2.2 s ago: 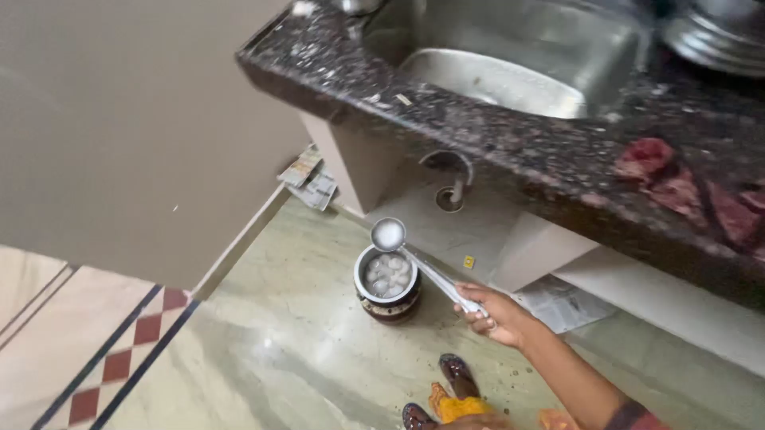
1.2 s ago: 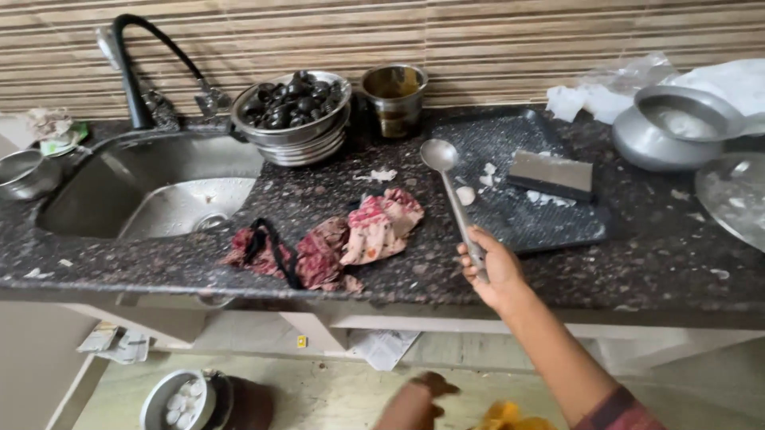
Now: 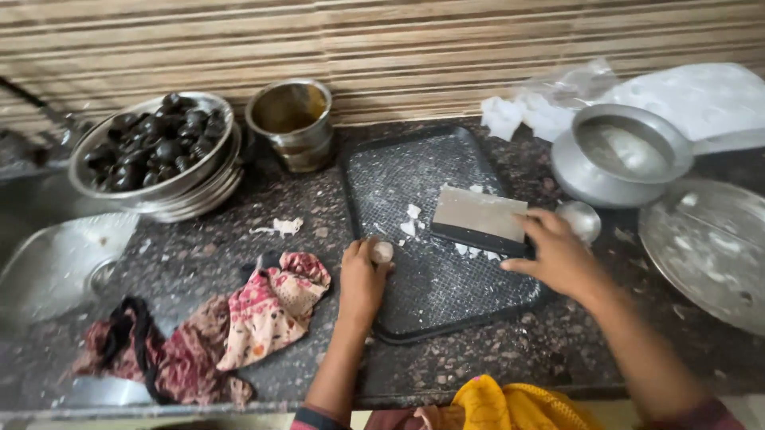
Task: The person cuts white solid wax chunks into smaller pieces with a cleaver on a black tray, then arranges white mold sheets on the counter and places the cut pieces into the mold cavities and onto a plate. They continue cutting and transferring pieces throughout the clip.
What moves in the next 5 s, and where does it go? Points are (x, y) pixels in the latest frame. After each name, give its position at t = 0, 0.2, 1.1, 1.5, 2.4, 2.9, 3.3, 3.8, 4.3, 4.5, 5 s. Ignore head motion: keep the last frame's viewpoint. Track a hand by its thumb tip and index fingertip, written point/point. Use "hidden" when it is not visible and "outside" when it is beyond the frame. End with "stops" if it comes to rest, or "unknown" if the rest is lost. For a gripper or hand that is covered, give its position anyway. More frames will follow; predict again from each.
steel scraper blade with black handle: (480, 220) (449, 212) (394, 226) (388, 228) (347, 235) (394, 205) (399, 247) (403, 237) (376, 234) (372, 234) (364, 234)
round white wax chunk: (381, 252) (374, 259) (371, 248) (367, 254) (380, 266) (388, 274) (373, 263) (380, 255) stops
left hand: (388, 266)/(375, 238) (384, 268)/(374, 245) (378, 254)/(366, 242) (376, 263)/(365, 248) (420, 285)/(413, 276) (395, 294)/(386, 282) (384, 282)/(379, 269) (392, 262)/(375, 248) (386, 262)/(370, 256) (389, 263)/(370, 260) (391, 265)/(376, 268)
right hand: (509, 267)/(517, 215) (470, 258)/(448, 207) (405, 238)/(413, 213) (398, 244)/(409, 232) (375, 248)/(381, 235) (403, 224)/(418, 214) (412, 262)/(423, 231) (412, 252)/(421, 234) (392, 246)/(404, 233) (389, 245)/(400, 232) (382, 244)/(388, 235)

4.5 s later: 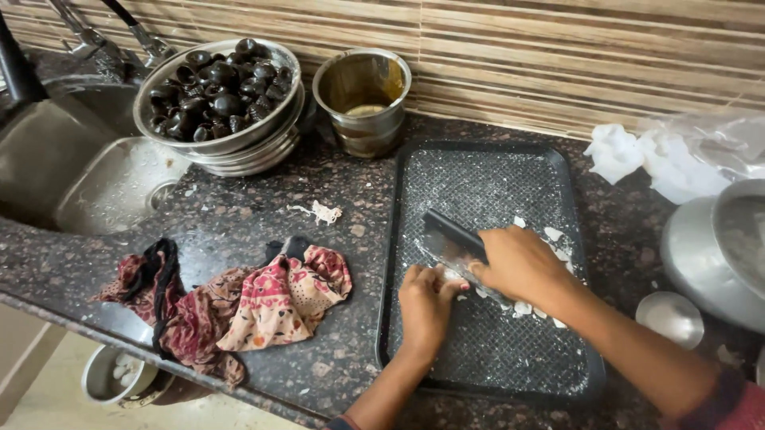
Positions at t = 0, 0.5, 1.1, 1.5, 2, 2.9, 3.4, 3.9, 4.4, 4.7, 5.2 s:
steel scraper blade with black handle: (454, 246) (444, 242) (458, 228) (474, 261) (452, 246) (425, 243) (411, 248) (475, 273) (449, 259) (434, 251) (408, 231)
round white wax chunk: (453, 276) (453, 277) (465, 290) (445, 271) (440, 274) (433, 279) (436, 288) (440, 297) (425, 274) (408, 272) (407, 273)
left hand: (462, 282)/(443, 271) (463, 284)/(446, 281) (465, 304)/(457, 288) (447, 282)/(443, 271) (452, 280)/(444, 272) (441, 290)/(437, 287) (447, 309)/(448, 301) (428, 298)/(437, 281) (416, 277)/(421, 272) (403, 271)/(405, 267) (405, 274)/(401, 270)
right hand: (470, 266)/(486, 255) (461, 261)/(471, 251) (470, 251)/(484, 237) (484, 280)/(504, 271) (470, 272)/(487, 260) (447, 263)/(457, 250) (436, 257)/(442, 247) (478, 292)/(512, 283) (450, 277)/(480, 276) (435, 273)/(465, 270) (414, 253)/(437, 241)

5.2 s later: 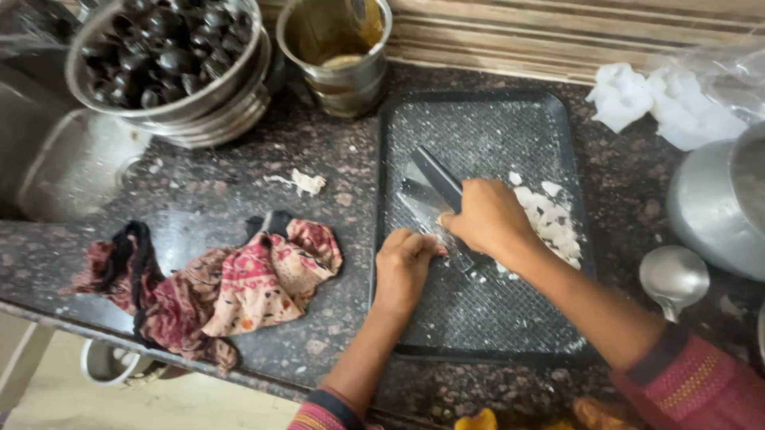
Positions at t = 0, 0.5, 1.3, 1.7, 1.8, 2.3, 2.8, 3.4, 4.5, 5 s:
long-handled steel ladle: (672, 311) (672, 311) (672, 311) (672, 311) (672, 311) (672, 311) (672, 311) (672, 311) (654, 344) (709, 367)
steel scraper blade with black handle: (435, 199) (470, 212) (420, 206) (393, 188) (395, 177) (525, 209) (600, 304) (687, 293) (599, 351) (599, 351)
round white wax chunk: (438, 245) (417, 236) (414, 230) hidden hidden hidden hidden hidden hidden hidden
left hand: (435, 245)/(432, 242) (407, 241)/(411, 229) (405, 234)/(415, 229) (405, 235)/(412, 226) (406, 234)/(413, 226) (472, 241)/(456, 211) (463, 247)/(449, 229) (520, 333)/(514, 283) (486, 306)/(488, 292) (491, 323)/(492, 307)
right hand: (444, 223)/(467, 208) (469, 230)/(495, 223) (438, 230)/(461, 221) (420, 216)/(430, 208) (421, 212)/(432, 203) (522, 223)/(524, 214) (594, 311)/(597, 291) (669, 310)/(686, 309) (650, 390)/(674, 390) (717, 424)/(710, 393)

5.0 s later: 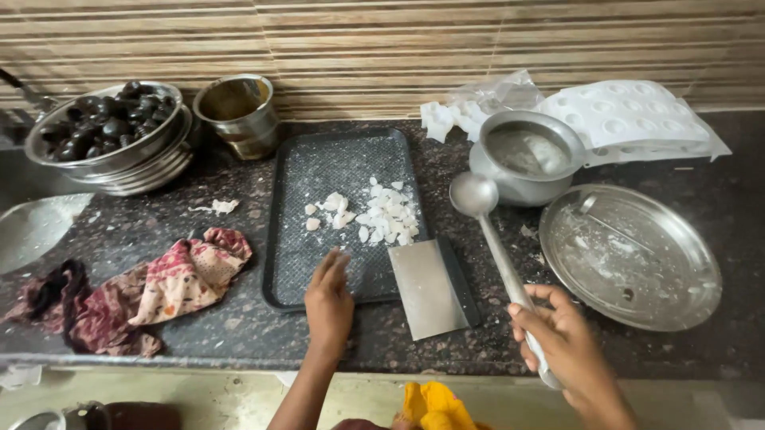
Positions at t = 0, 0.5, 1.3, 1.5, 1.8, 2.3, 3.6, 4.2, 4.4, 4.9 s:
long-handled steel ladle: (504, 269) (428, 272) (515, 291) (515, 291) (515, 291) hidden hidden hidden hidden hidden
left hand: (346, 270)/(345, 256) (346, 297)/(339, 274) (343, 293)/(334, 280) (457, 271)/(449, 261) (761, 293)/(744, 279) outside outside outside outside outside
right hand: (514, 309)/(517, 295) (444, 307)/(452, 286) (535, 286)/(538, 271) (621, 322)/(613, 308) outside outside outside outside outside outside

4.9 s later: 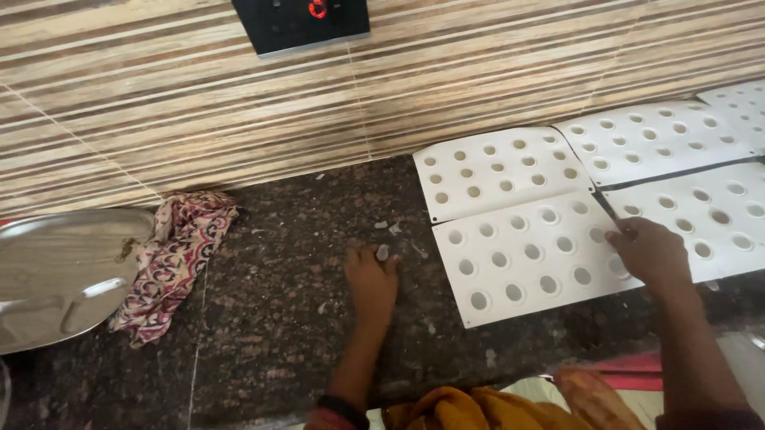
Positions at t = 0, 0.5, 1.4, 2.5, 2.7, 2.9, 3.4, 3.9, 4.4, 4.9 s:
white silicone mold sheet: (534, 254) (539, 255) (539, 255) (539, 255) (543, 265) (515, 285) (322, 326) (344, 359) stops
left hand: (396, 255)/(382, 249) (393, 250)/(382, 253) (392, 248)/(383, 251) (417, 264)/(416, 261) (466, 272)/(460, 277) (431, 286)/(424, 276) (240, 326)/(213, 330) (442, 262)/(432, 260) (480, 249)/(481, 250) (485, 244)/(485, 221)
right hand: (608, 236)/(620, 227) (541, 223)/(552, 205) (435, 281)/(432, 245) (514, 227)/(532, 198) (576, 235)/(609, 209) (564, 252)/(580, 231) (507, 238)/(516, 224) (490, 228)/(502, 229) (494, 228)/(502, 227) (502, 225)/(495, 222)

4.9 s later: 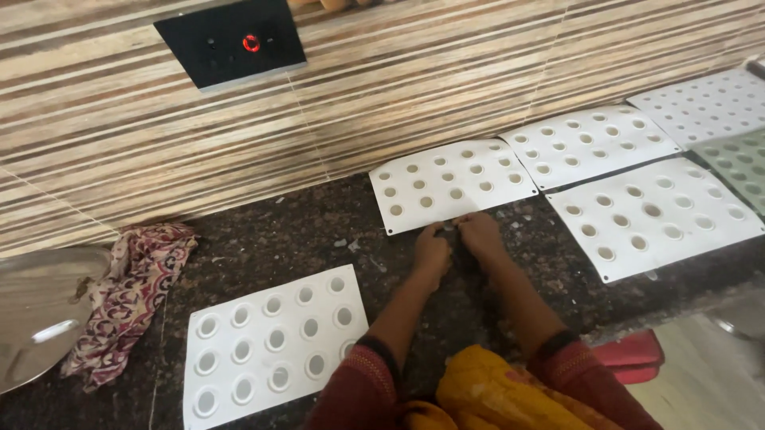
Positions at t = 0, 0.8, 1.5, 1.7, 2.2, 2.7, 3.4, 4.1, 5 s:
white silicone mold sheet: (276, 342) (276, 342) (276, 342) (276, 342) (276, 342) (241, 363) (449, 250) (436, 236) (436, 236)
left hand: (446, 244)/(445, 223) (441, 239)/(449, 241) (438, 250)/(434, 231) (440, 256)/(448, 243) (383, 259)/(387, 263) (168, 351)/(161, 363) (376, 248)/(368, 257) (376, 289)/(368, 284) (480, 271)/(475, 280)
right hand: (461, 225)/(456, 223) (462, 232)/(457, 233) (459, 241)/(447, 233) (463, 254)/(450, 244) (429, 240)/(440, 240) (343, 307)/(345, 314) (526, 218)/(532, 217) (604, 265)/(606, 263) (554, 243)/(562, 245)

